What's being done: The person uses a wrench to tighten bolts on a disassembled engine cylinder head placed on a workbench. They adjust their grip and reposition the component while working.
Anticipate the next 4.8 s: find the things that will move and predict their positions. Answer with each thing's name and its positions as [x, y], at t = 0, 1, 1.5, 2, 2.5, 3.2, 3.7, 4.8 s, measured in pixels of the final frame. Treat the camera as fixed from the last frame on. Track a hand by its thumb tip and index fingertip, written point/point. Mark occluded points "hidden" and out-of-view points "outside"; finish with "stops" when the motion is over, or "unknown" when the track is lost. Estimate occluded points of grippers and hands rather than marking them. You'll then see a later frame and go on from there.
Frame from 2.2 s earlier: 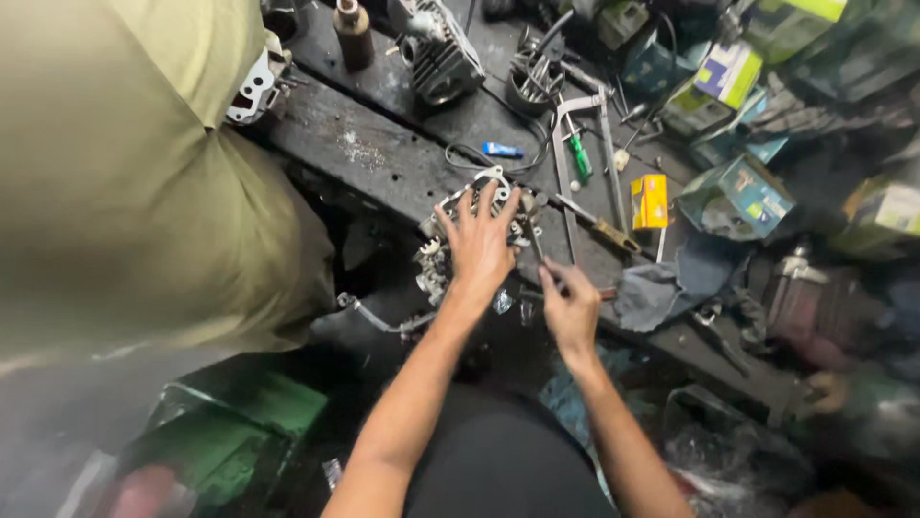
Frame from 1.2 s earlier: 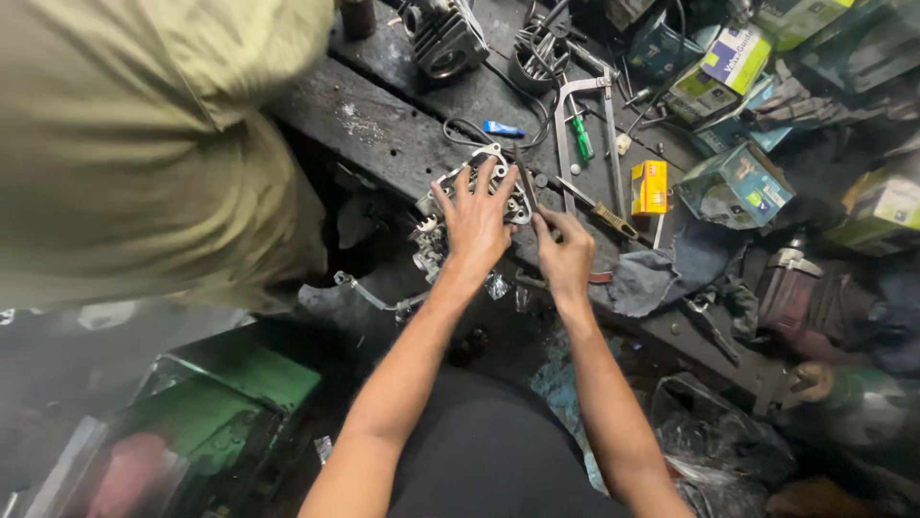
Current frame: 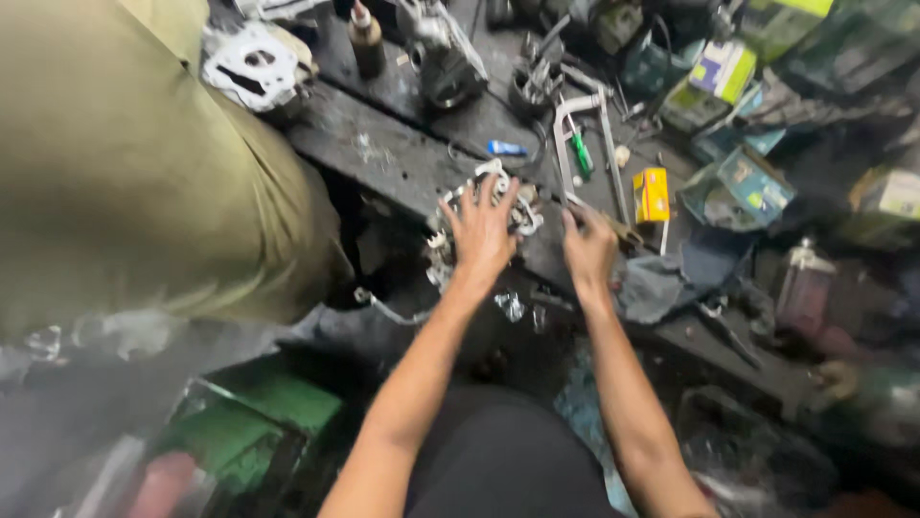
long dark steel hand tool: [562, 204] [533, 199] [536, 216] [533, 204] [548, 185] [535, 221] [554, 186] [557, 186]
right hand: [563, 214]/[569, 206] [542, 229]/[549, 219] [541, 230]/[548, 220] [542, 231]/[546, 222] [554, 210]/[560, 201] [544, 243]/[550, 232] [561, 211]/[571, 195] [546, 282]/[549, 272]

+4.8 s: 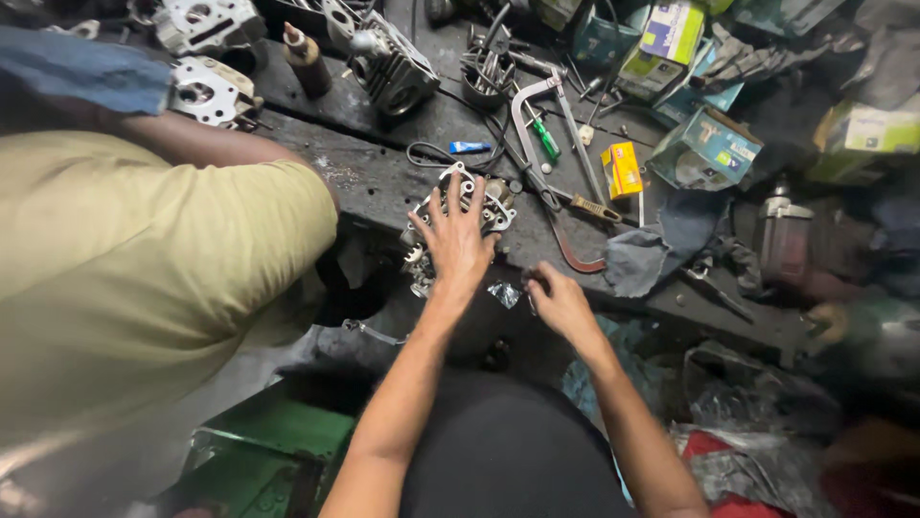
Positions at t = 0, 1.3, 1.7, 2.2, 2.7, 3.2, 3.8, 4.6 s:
engine cylinder head with valve rockers: [456, 226] [488, 222] [488, 222] [488, 222] [488, 222] [488, 222] [488, 222] [480, 203]
left hand: [496, 242]/[478, 178] [473, 240]/[444, 214] [453, 259]/[440, 247] [451, 255]/[442, 243] [454, 249]/[444, 232] [456, 238]/[445, 221] [429, 232]/[429, 209] [437, 203]/[427, 186]
right hand: [532, 282]/[534, 271] [565, 250]/[561, 248] [560, 248]/[555, 248] [562, 241]/[557, 242] [558, 243]/[556, 240] [546, 236]/[546, 227] [558, 228]/[555, 222] [553, 199]/[562, 175]

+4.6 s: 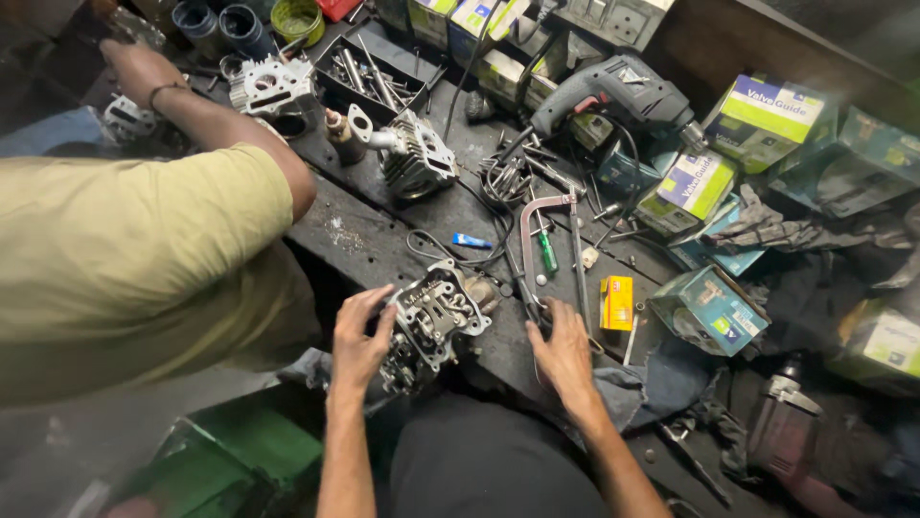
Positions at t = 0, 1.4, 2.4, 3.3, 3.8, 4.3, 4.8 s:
round metal cup of taps and bits: [505, 178] [496, 162] [502, 159] [499, 156] [499, 156] [502, 167] [501, 174]
left hand: [394, 307]/[387, 288] [472, 165]/[467, 142] [504, 182]/[486, 173] [514, 212]/[510, 205] [501, 209]/[494, 135] [492, 210]/[499, 155] [494, 211]/[485, 165]
right hand: [530, 322]/[545, 299] [531, 295]/[533, 283] [532, 302]/[530, 293] [524, 309]/[523, 300] stops

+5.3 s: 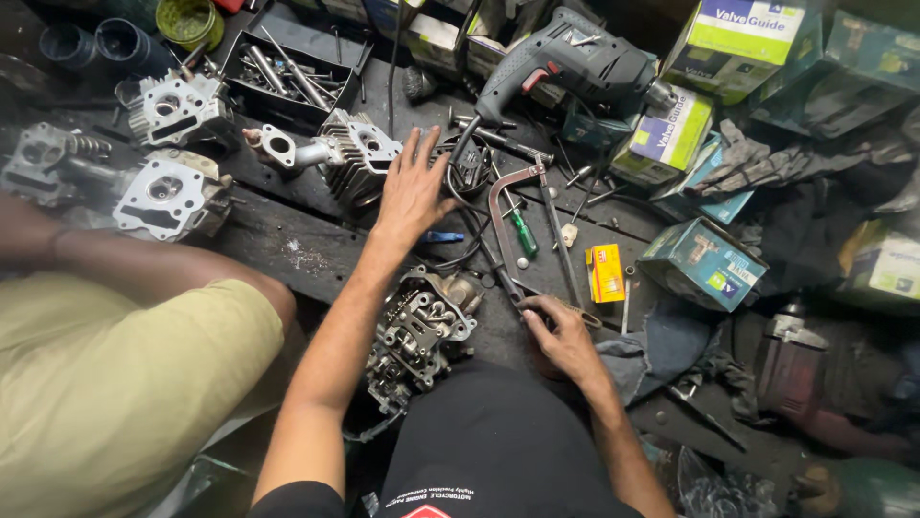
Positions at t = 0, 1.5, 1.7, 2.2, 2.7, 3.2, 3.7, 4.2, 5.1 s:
round metal cup of taps and bits: [463, 165] [483, 302] [530, 322] [548, 327] [548, 339] [548, 335] [555, 343] [558, 345] [524, 256]
left hand: [451, 208]/[446, 155] [491, 350]/[469, 263] [529, 371]/[526, 284] [568, 354]/[553, 288] [556, 330]/[554, 295] [559, 332]/[551, 297] [561, 345]/[556, 304] [568, 347]/[565, 310] [528, 246]/[530, 226]
right hand: [527, 316]/[524, 305] [538, 325]/[521, 286] [552, 338]/[534, 290] [582, 352]/[572, 307] [582, 374]/[578, 321] [597, 369]/[597, 349] [586, 375]/[586, 343] [601, 371]/[599, 354] [705, 373]/[709, 368]

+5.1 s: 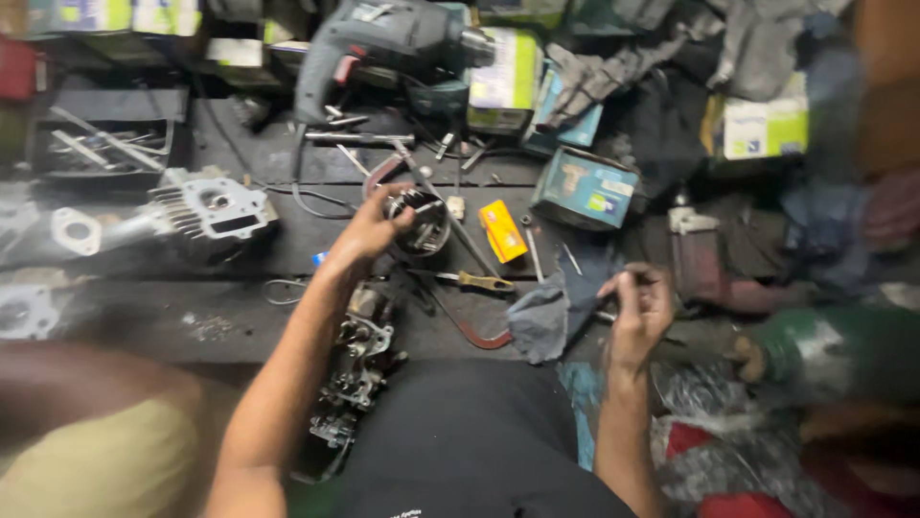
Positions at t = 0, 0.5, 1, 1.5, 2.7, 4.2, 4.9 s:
round metal cup of taps and bits: [418, 222] [478, 166] [494, 163] stops
steel tap wrench: [649, 316] [649, 316] [649, 316] [625, 297] [453, 332] [459, 294] [459, 312]
small steel threading tap: [571, 259] [593, 236] [587, 235] hidden [434, 359] hidden [409, 361]
left hand: [416, 211]/[414, 186] [477, 149]/[477, 130] [495, 162]/[482, 129] [476, 292]/[476, 311] [392, 318]/[434, 335] [413, 323]/[413, 295] [422, 351]/[421, 342]
right hand: [625, 277]/[628, 271] [599, 249]/[604, 236] [584, 238]/[590, 230] [628, 271]/[631, 259] [454, 350]/[457, 318] [453, 335]/[449, 307] [451, 360]/[442, 335]

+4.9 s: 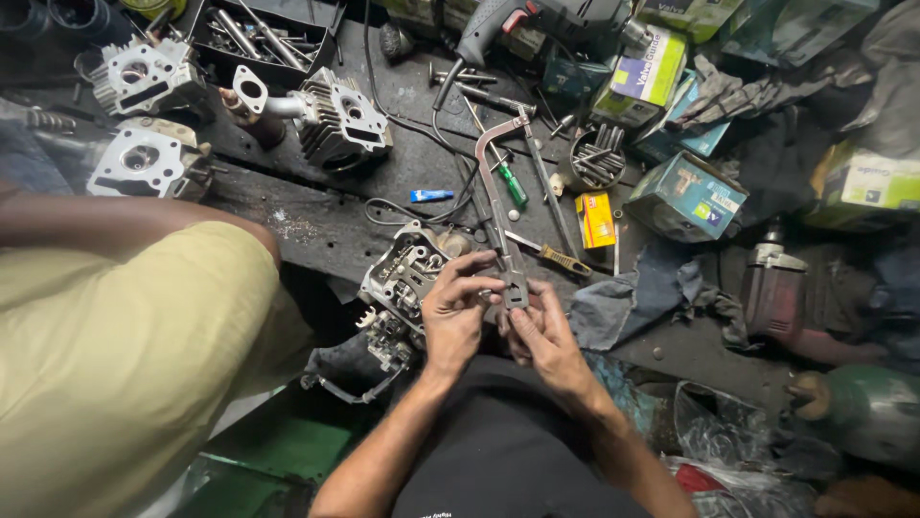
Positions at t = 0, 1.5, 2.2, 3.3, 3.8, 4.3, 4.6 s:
steel tap wrench: [515, 289] [508, 282] [522, 284] [534, 282] stops
small steel threading tap: [489, 294] [475, 270] [494, 280] [502, 275] [514, 267] [497, 260] [505, 260]
left hand: [493, 296]/[500, 283] [489, 271]/[497, 272] [501, 283]/[512, 278] [512, 280]/[519, 274] [517, 276]/[533, 267] [499, 277]/[520, 260] [502, 281]/[525, 264]
right hand: [515, 315]/[510, 291] [544, 316]/[545, 303] [535, 312]/[526, 295] [538, 308]/[535, 285] [545, 305]/[541, 292] [552, 313]/[552, 290] [551, 310]/[548, 289]

